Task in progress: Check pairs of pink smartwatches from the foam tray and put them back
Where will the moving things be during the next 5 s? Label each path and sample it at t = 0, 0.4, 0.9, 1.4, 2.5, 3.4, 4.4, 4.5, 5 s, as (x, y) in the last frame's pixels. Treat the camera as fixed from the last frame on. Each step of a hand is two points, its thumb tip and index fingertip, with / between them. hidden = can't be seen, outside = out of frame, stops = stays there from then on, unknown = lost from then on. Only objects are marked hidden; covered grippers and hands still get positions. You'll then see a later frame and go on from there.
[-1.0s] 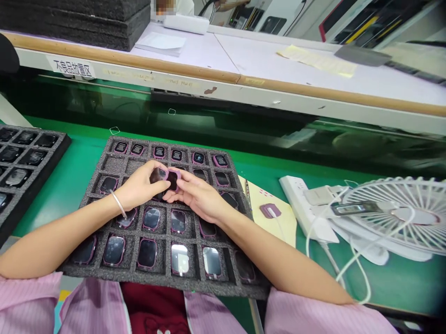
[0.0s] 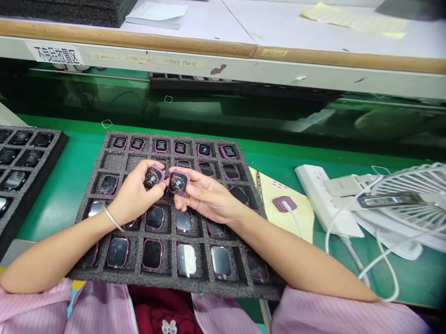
pink smartwatch: (154, 176) (155, 179) (156, 179) (157, 179) (158, 180) (164, 176) (164, 181) stops
left hand: (164, 183)/(163, 169) (165, 186)/(164, 172) (166, 184)/(165, 172) (166, 186)/(166, 173) (168, 187)/(167, 175) (171, 176)/(167, 162) (171, 184)/(168, 172) stops
right hand: (185, 189)/(170, 171) (189, 191)/(172, 170) (190, 190)/(173, 170) (190, 192)/(173, 172) (190, 194)/(173, 174) (182, 186)/(179, 168) (181, 188)/(178, 172) stops

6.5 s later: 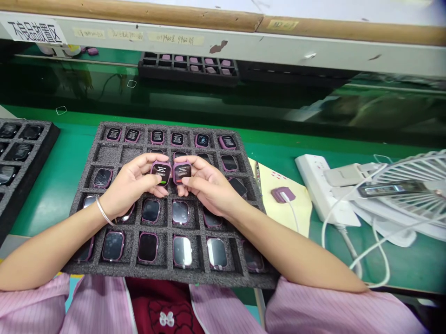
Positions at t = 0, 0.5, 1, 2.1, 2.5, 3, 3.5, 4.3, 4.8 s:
pink smartwatch: (161, 173) hidden (164, 180) (155, 170) (154, 171) (156, 175) (161, 172) (137, 280) (155, 240)
pink smartwatch: (183, 173) (175, 176) (222, 299) (186, 173) (188, 173) (189, 172) (191, 176) (242, 224) (240, 221)
right hand: (179, 182)/(175, 163) (172, 191)/(168, 162) outside/(193, 288) (191, 157)/(176, 160) (191, 156)/(178, 159) (193, 154)/(179, 159) (196, 155)/(178, 161) (290, 230)/(217, 215) (276, 214)/(196, 200)

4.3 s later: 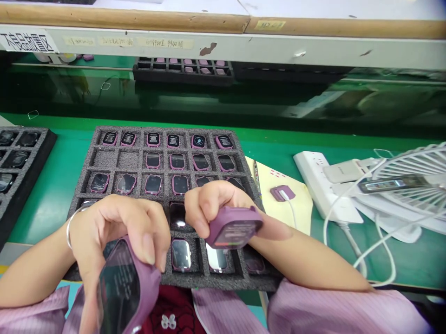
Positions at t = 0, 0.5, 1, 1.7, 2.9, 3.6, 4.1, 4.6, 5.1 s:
pink smartwatch: (125, 289) (146, 247) (152, 168) (148, 174) (156, 178) (154, 178) (154, 172) stops
pink smartwatch: (233, 228) (232, 225) (176, 171) (173, 177) (179, 177) (179, 176) (176, 172) stops
right hand: (279, 234)/(209, 219) (265, 218)/(189, 203) (179, 157)/(165, 161) (172, 188)/(166, 165) (171, 182)/(171, 167) (176, 189)/(171, 165) (177, 186)/(169, 159) stops

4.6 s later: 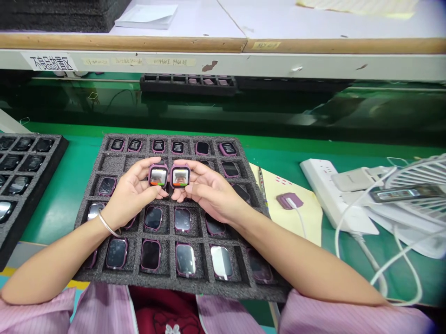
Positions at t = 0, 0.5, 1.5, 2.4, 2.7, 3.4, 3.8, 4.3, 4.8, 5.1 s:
pink smartwatch: (158, 175) (159, 175) (160, 175) (159, 176) (159, 175) (160, 176) (159, 174) (161, 168) (158, 145) (156, 87)
pink smartwatch: (180, 176) (180, 176) (180, 176) (180, 177) (182, 176) (182, 176) (182, 174) (186, 166) (188, 148) (200, 85)
left hand: (165, 190)/(159, 160) (166, 189)/(159, 161) (168, 190)/(160, 161) (167, 192)/(159, 164) (166, 191)/(161, 161) (168, 188)/(164, 159) (168, 188)/(161, 155) (169, 183)/(163, 149) (164, 160)/(162, 123) (151, 81)/(157, 49)
right hand: (182, 190)/(174, 164) (182, 192)/(174, 165) (184, 190)/(173, 166) (182, 191)/(175, 165) (182, 190)/(177, 164) (180, 189)/(176, 164) (181, 188)/(177, 163) (187, 170)/(182, 153) (194, 140)/(186, 130) (218, 38)/(188, 58)

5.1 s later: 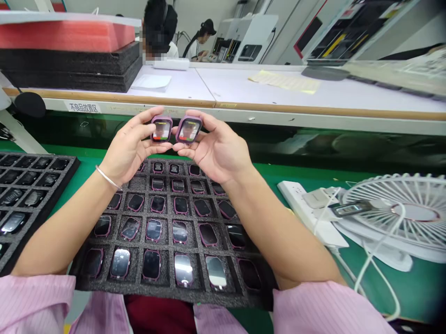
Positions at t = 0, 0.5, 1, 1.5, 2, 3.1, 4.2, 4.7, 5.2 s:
pink smartwatch: (162, 129) (168, 65) (167, 45) (164, 38) (167, 28) (162, 145) (160, 206) (157, 202) (157, 202)
pink smartwatch: (189, 129) (206, 62) (213, 36) (213, 26) (219, 10) (193, 144) (182, 204) stops
left hand: (159, 127)/(163, 109) (164, 55)/(171, 29) (161, 62)/(172, 0) (180, 65)/outside (189, 52)/outside (177, 158)/(165, 124) (167, 214)/(163, 194) (162, 205)/(160, 189) (162, 205)/(159, 190)
right hand: (197, 109)/(181, 114) (231, 9)/(196, 38) outside/(199, 9) (207, 61)/outside (209, 45)/outside (194, 149)/(185, 125) (178, 207)/(173, 193) unknown

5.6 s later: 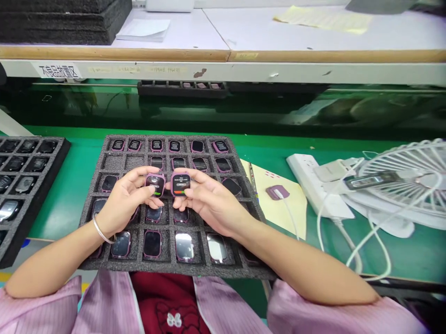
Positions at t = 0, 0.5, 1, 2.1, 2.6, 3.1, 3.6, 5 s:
pink smartwatch: (155, 185) (160, 191) (165, 193) (154, 185) (116, 159) (115, 160) stops
pink smartwatch: (180, 184) (182, 182) (182, 182) (185, 186) (143, 161) (134, 164) hidden hidden
pink smartwatch: (157, 162) (157, 162) (157, 162) (157, 162) (157, 162) (157, 162) (160, 159) (147, 166)
pink smartwatch: (178, 162) (178, 162) (178, 162) (178, 162) (179, 162) (179, 162) (179, 162) (171, 171)
left hand: (161, 187)/(158, 172) (166, 192)/(164, 178) (174, 213)/(174, 178) (160, 179)/(157, 173) (127, 170)/(120, 151) (132, 157)/(130, 147) (163, 163)/(160, 160) (160, 169)/(156, 156)
right hand: (180, 193)/(175, 172) (181, 192)/(177, 173) (182, 195)/(176, 171) (179, 186)/(178, 176) (141, 173)/(136, 156) (154, 158)/(153, 145) (176, 166)/(179, 161) (177, 177)/(162, 160)

